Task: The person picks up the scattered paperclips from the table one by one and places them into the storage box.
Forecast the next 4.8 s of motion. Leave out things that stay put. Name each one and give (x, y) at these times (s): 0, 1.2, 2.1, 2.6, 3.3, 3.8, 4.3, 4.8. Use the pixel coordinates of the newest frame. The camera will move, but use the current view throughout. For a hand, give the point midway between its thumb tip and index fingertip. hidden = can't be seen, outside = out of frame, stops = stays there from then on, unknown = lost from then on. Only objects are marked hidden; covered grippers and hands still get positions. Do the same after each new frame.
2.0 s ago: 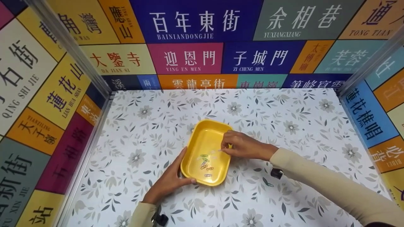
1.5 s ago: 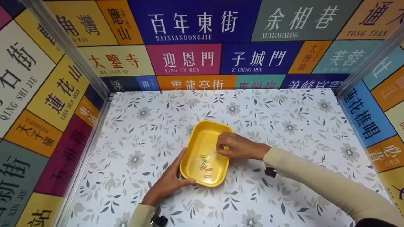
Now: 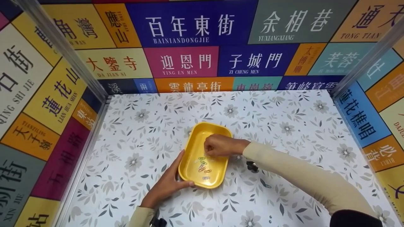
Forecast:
right hand: (212, 151) (221, 153) (232, 163) (247, 167) (254, 172) (259, 177) (263, 181) (269, 183)

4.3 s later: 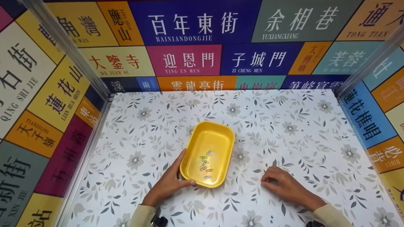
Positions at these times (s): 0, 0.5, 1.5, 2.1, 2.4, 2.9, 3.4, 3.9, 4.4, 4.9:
dark green paperclip: hidden (270, 185) (269, 184) (268, 181) (266, 179) (260, 175) (254, 171) (249, 167) (244, 165) (239, 161)
right hand: (265, 181) (271, 183) (272, 181) (272, 179) (271, 177) (265, 173) (258, 168) (256, 166) (249, 164) (245, 160)

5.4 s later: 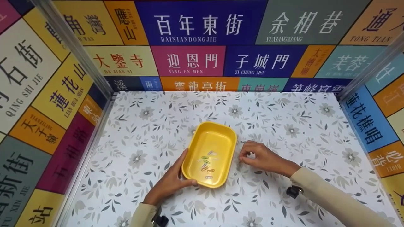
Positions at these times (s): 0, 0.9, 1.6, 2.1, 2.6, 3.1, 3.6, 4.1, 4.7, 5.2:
dark green paperclip: (239, 159) (230, 154) (222, 154) (216, 153) (211, 152) (209, 152) hidden hidden hidden (215, 165)
right hand: (244, 157) (236, 153) (228, 153) (223, 151) (218, 150) (214, 150) (213, 151) (214, 154) (216, 156) (219, 156)

